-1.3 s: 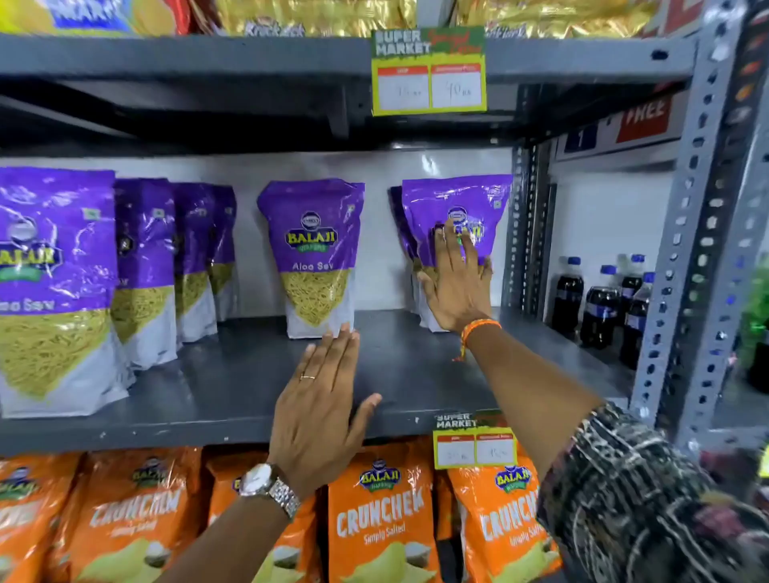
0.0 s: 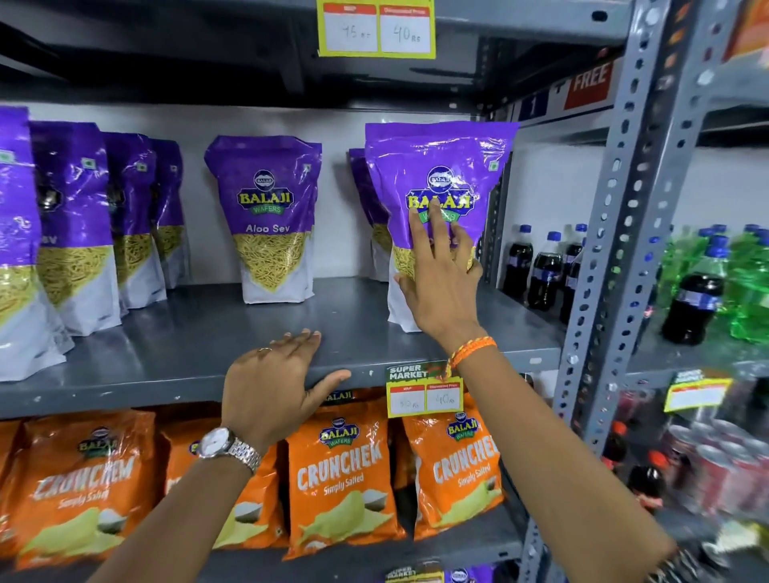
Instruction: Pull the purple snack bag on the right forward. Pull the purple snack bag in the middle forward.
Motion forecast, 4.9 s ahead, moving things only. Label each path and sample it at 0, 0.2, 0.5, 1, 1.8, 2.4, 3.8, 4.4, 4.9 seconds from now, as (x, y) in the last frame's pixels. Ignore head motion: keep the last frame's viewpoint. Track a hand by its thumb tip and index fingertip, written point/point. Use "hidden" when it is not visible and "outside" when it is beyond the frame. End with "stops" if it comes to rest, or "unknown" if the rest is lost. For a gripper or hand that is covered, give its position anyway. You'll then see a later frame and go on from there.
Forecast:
purple Aloo Sev snack bag: (435, 225) (449, 230) (470, 239) (463, 235) stops
purple Aloo Sev snack bag: (268, 219) (268, 219) (268, 219) (268, 219) (268, 219) (268, 219) (256, 222) (231, 233) (225, 235)
left hand: (344, 368)/(309, 344) (343, 371)/(309, 347) (343, 370)/(309, 349) (342, 371)/(310, 350) (343, 371)/(310, 350) (236, 368)/(224, 339) (145, 390)/(130, 362) stops
right hand: (402, 275)/(417, 213) (408, 283)/(427, 218) (420, 301)/(445, 229) (415, 298)/(448, 233) (414, 288)/(444, 229) (362, 262)/(386, 208) (247, 277)/(229, 226) (199, 307)/(191, 238) (191, 316)/(180, 241)

